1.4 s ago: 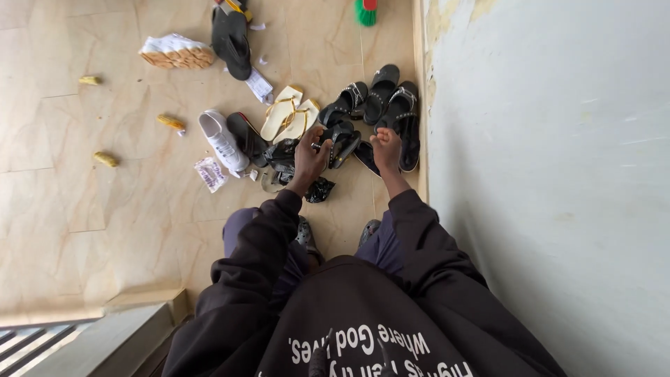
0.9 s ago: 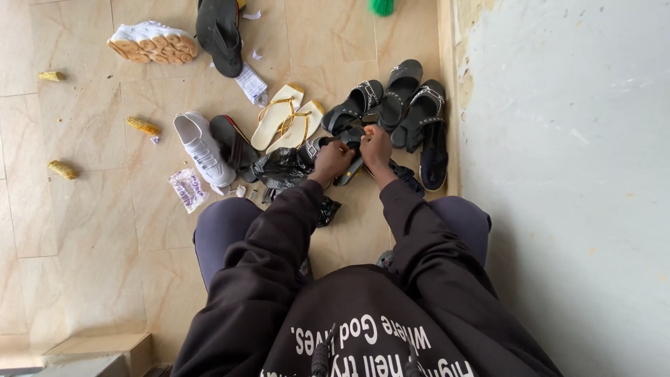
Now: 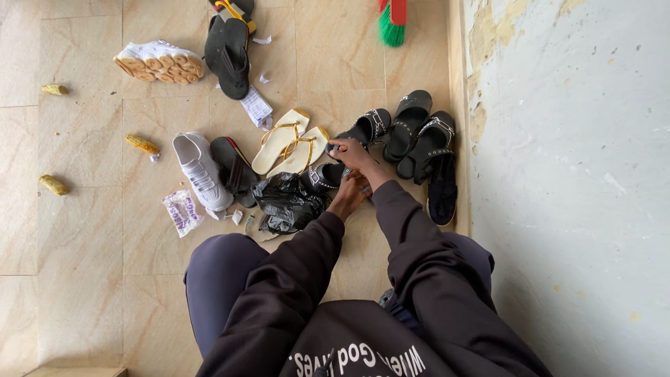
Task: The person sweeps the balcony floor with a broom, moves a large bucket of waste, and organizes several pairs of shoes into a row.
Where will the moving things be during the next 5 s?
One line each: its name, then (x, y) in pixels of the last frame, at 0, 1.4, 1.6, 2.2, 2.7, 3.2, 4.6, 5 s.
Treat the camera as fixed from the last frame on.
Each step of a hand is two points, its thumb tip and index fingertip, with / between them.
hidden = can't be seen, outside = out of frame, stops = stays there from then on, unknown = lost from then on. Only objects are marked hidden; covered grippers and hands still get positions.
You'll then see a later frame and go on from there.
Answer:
black sandal with silver buckle: (327, 177) (328, 117) (331, 125) (330, 130) (329, 133) (314, 127) hidden hidden
black sandal with silver buckle: (361, 131) (353, 132) (358, 134) (357, 137) (358, 140) (348, 132) hidden hidden
pair of black studded sandals: (420, 134) (420, 134) (420, 134) (423, 122) (425, 125) (409, 120) hidden hidden
left hand: (363, 175)/(367, 169) (345, 137)/(346, 117) (349, 156)/(350, 145) (353, 166)/(350, 162) (351, 167)/(348, 166) (336, 136)/(332, 131) unknown
right hand: (330, 153)/(329, 141) (355, 128)/(353, 116) (353, 149)/(353, 136) (417, 144)/(431, 150) (396, 137)/(418, 145) (412, 134)/(413, 143) unknown

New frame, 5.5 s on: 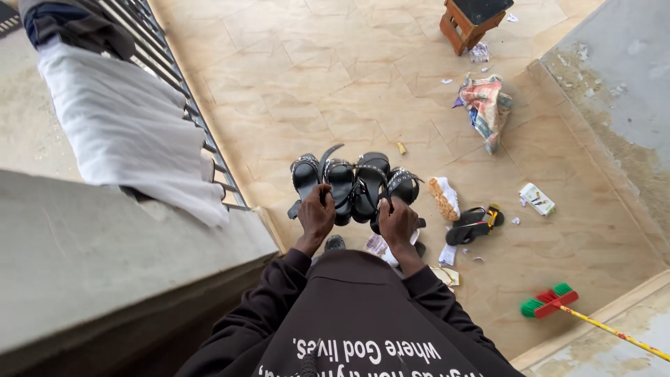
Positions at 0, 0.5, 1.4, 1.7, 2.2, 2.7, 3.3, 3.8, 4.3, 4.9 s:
black sandal with silver buckle: (306, 177) (273, 95) outside outside outside outside outside outside outside outside
black sandal with silver buckle: (339, 187) (307, 105) outside outside outside outside outside outside outside outside
pair of black studded sandals: (386, 186) (352, 97) outside outside outside outside outside outside outside outside
left hand: (329, 194)/(328, 188) (294, 102)/(293, 97) outside outside outside outside outside outside outside outside
right hand: (384, 199)/(390, 211) (348, 102)/(356, 112) outside outside outside outside outside outside outside outside

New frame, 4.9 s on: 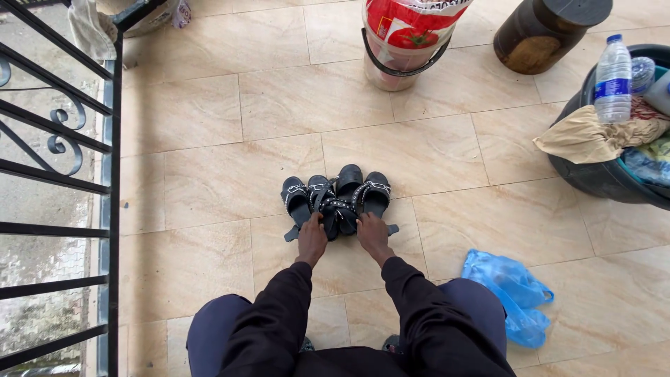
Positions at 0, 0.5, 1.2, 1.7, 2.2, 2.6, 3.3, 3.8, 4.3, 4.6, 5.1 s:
left hand: (323, 224)/(320, 216) (348, 221)/(329, 201) unknown
right hand: (356, 219)/(360, 217) (353, 203)/(363, 181) unknown

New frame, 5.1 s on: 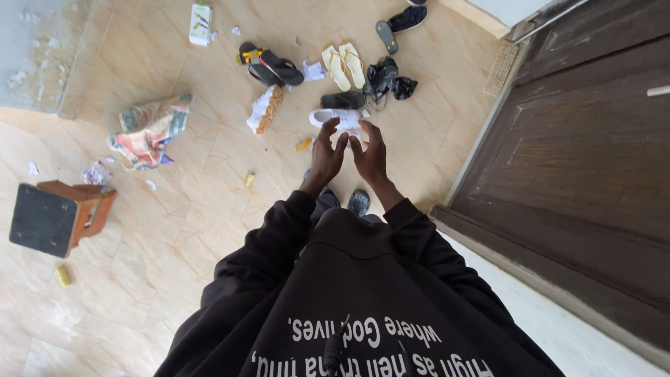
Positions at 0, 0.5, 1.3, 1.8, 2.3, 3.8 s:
white lace-up sneaker: (335, 118) (335, 118) (335, 118) (332, 113) (330, 106) (318, 88)
black flip-flop with red trim: (343, 101) (343, 101) (339, 94) (339, 99) (321, 89) (300, 82)
pair of cream and gold flip-flops: (343, 66) (343, 66) (343, 66) (343, 66) (343, 66) (347, 52)
left hand: (348, 133)/(339, 117) (327, 98)/(317, 86) (337, 106)/(327, 94) (336, 109)/(337, 95) (332, 92)/(324, 86) (313, 82)/(303, 79)
right hand: (352, 136)/(361, 118) (349, 100)/(357, 89) (345, 98)/(346, 88) (345, 106)/(341, 96) (330, 91)/(327, 88) (347, 50)/(351, 50)

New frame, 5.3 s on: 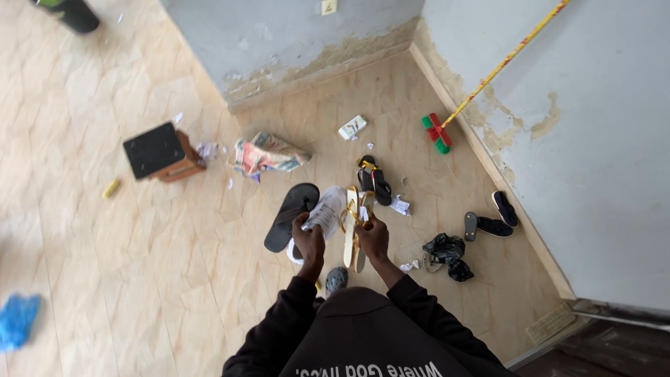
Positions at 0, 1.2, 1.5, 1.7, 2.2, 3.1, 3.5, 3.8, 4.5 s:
white lace-up sneaker: (322, 217) (185, 356) outside outside outside outside outside outside outside
black flip-flop with red trim: (290, 216) outside outside outside outside outside outside outside outside
pair of cream and gold flip-flops: (357, 225) (207, 340) (133, 365) outside outside outside outside outside outside
left hand: (316, 227)/(307, 215) outside outside outside outside outside outside outside outside
right hand: (355, 226)/(361, 229) (209, 335)/(218, 330) (137, 358)/(147, 352) (89, 371)/(100, 365) outside outside outside outside outside

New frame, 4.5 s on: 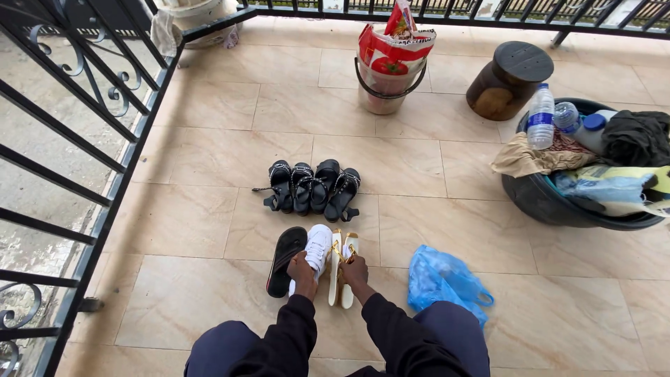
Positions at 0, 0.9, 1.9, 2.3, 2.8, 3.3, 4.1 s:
left hand: (304, 250)/(304, 251) (314, 230)/(306, 217) unknown
right hand: (339, 263)/(346, 265) (322, 229)/(320, 222) unknown

